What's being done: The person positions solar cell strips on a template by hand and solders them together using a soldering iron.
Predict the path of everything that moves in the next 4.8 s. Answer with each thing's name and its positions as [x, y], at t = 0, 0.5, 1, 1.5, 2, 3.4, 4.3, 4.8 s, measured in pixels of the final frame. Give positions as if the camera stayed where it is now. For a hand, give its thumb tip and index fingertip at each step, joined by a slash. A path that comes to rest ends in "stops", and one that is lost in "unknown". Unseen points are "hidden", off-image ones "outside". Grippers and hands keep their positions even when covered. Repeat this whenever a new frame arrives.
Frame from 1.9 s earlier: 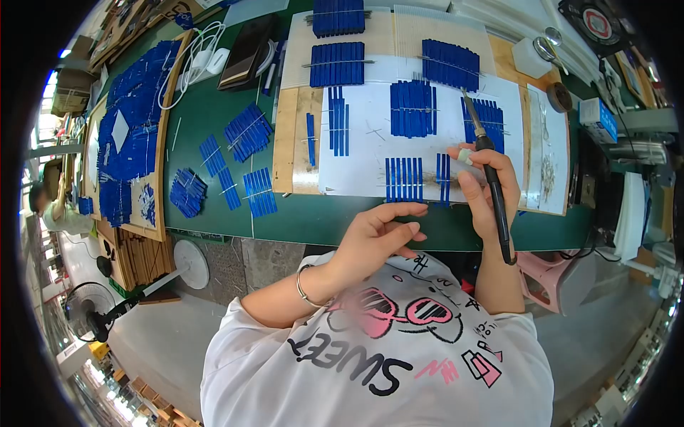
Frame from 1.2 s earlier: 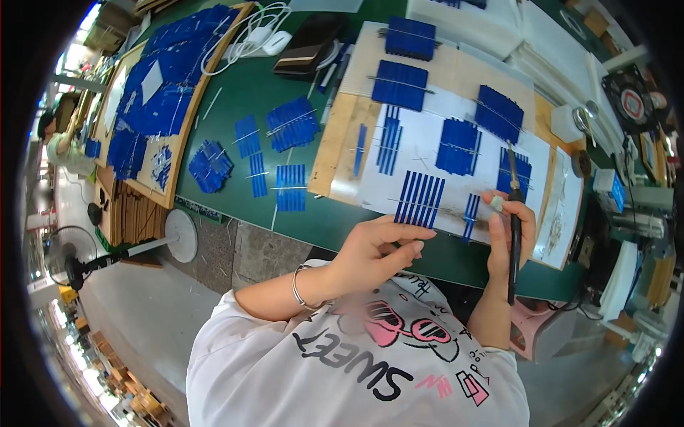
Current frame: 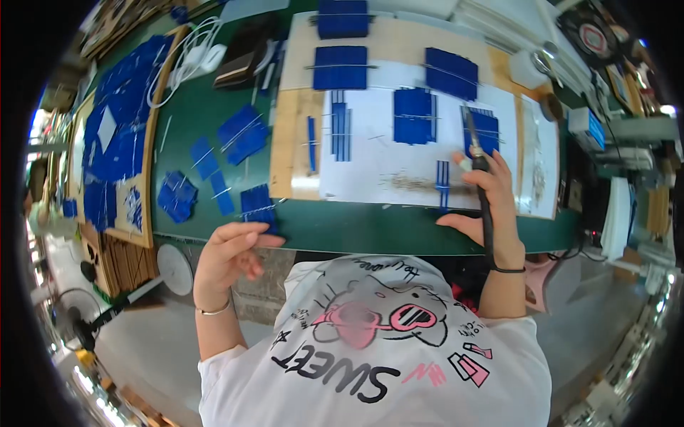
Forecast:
black-handled soldering iron: [481, 176] [459, 171] [460, 173] [497, 231] [491, 229] [497, 230] [510, 184] [462, 173]
single blue solar strip: [442, 186] [442, 186] [442, 186] [442, 186] [433, 183] [433, 183] [424, 186] [435, 181]
left hand: [246, 230]/[260, 221] [392, 241]/[404, 222] [413, 213]/[432, 183] [412, 212]/[425, 173] [412, 214]/[427, 174] [416, 230]/[432, 199] [409, 219]/[418, 165] [411, 230]/[435, 187]
right hand: [441, 214]/[468, 173] [425, 217]/[443, 175] [428, 215]/[444, 175] [489, 228]/[485, 209] [477, 228]/[473, 211] [482, 229]/[481, 215] [500, 199]/[505, 171] [429, 220]/[449, 179]

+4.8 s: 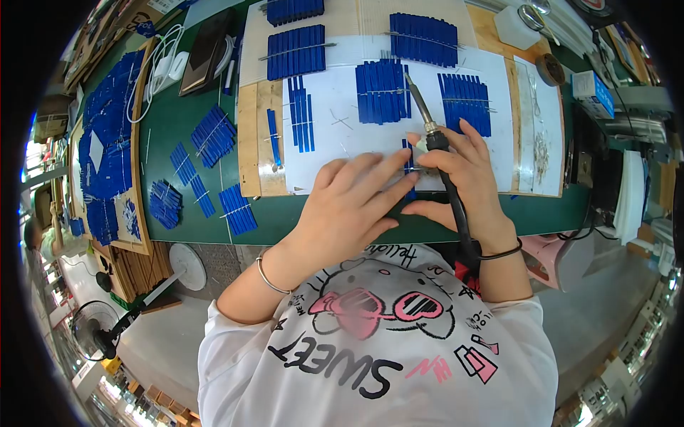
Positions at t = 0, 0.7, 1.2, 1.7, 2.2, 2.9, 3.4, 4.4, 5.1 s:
black-handled soldering iron: [441, 153] [438, 150] [439, 151] [477, 159] [484, 211] [490, 212] [500, 175] [447, 187] [492, 168]
right hand: [407, 208]/[425, 161] [405, 204]/[419, 159] [406, 205]/[421, 158] [440, 210]/[458, 154] [477, 213]/[468, 194] [486, 212]/[478, 193] [507, 184]/[504, 155] [429, 202]/[431, 183] [477, 172]/[475, 157]

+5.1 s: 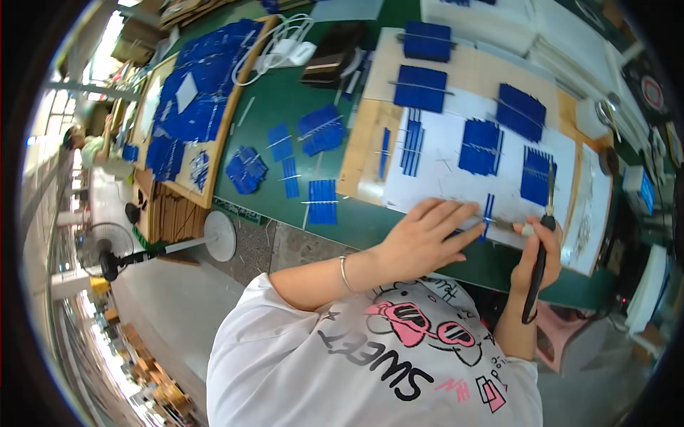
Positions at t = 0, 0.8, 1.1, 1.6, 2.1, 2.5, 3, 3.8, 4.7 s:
black-handled soldering iron: [546, 233] [539, 233] [540, 227] [523, 234] [546, 232] [547, 231] [546, 229] [501, 211] [502, 211]
group of four joined blue solar strips: hidden hidden hidden hidden hidden [483, 146] [483, 146] [472, 215] [470, 214]
left hand: [455, 256]/[481, 223] [456, 257]/[475, 227] [455, 258]/[472, 228] [459, 251]/[484, 228] [459, 254]/[487, 226] [469, 176]/[484, 131] [468, 172]/[485, 121] [447, 247]/[469, 205] [449, 248]/[472, 223]
right hand: [534, 233]/[535, 220] [525, 230]/[527, 219] [527, 224]/[528, 215] [519, 235]/[513, 231] [536, 233]/[534, 223] [536, 233]/[534, 221] [535, 232]/[534, 218] [461, 247]/[488, 215] [463, 244]/[488, 211]

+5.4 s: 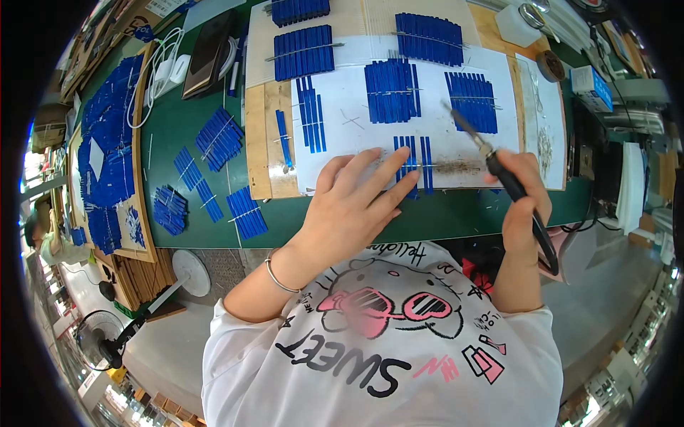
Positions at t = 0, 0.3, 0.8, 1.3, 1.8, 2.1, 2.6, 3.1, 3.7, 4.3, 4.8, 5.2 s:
black-handled soldering iron: [504, 174] [493, 207] [490, 203] [487, 205] [486, 207] [486, 208] [486, 208] [486, 208] [494, 165] [491, 145] [470, 147] [434, 154]
right hand: [514, 196]/[499, 152] [484, 213]/[476, 191] [475, 205]/[469, 189] [473, 209]/[467, 191] [468, 204]/[464, 193] [469, 210]/[464, 194] [469, 212]/[465, 192] [475, 212]/[469, 194] [481, 190]/[487, 151] [472, 154]/[469, 137] [439, 173]/[456, 142] [405, 205]/[417, 163]

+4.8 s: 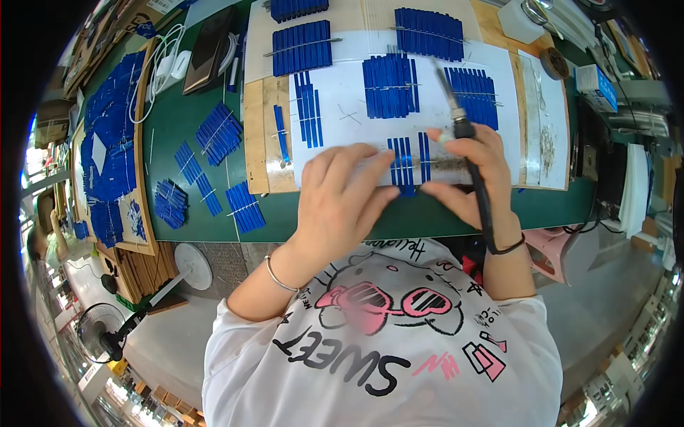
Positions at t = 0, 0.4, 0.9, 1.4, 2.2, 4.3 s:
black-handled soldering iron: [468, 144] [432, 150] [435, 149] [461, 141] [454, 144] [453, 147]
left hand: [388, 192]/[392, 156] [393, 215]/[398, 170] [397, 220]/[403, 169] [391, 216]/[400, 158] [401, 198]/[406, 138] unknown
right hand: [437, 170]/[454, 139] [402, 201]/[413, 159] [405, 203]/[418, 156] [419, 197]/[440, 147] [422, 195]/[437, 149] [419, 194]/[434, 153]

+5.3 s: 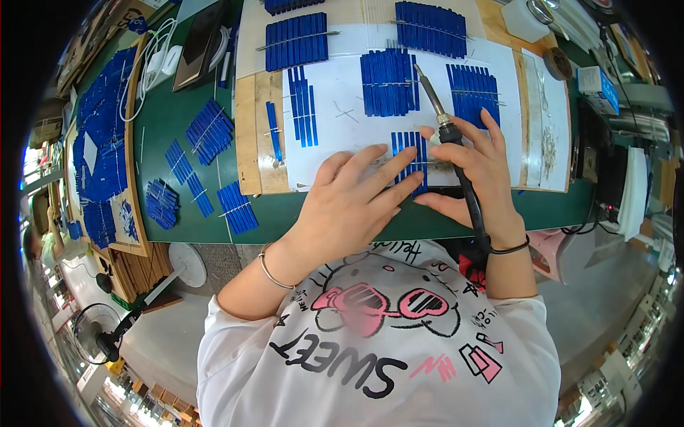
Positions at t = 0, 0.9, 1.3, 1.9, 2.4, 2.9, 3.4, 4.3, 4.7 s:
black-handled soldering iron: [454, 146] [489, 215] [484, 217] [504, 166] [502, 158] [496, 167] [481, 156] [471, 163] [436, 149]
group of three joined blue solar strips: [201, 194] [201, 194] [201, 194] [201, 194] [201, 194] [201, 194] [200, 198] [367, 170] [373, 174]
right hand: [419, 196]/[435, 152] [479, 213]/[476, 199] [471, 209]/[470, 202] [510, 175]/[507, 147] [486, 175]/[496, 143] [473, 173]/[469, 161] [465, 161]/[459, 147] [451, 167]/[451, 156] [399, 207]/[414, 156]

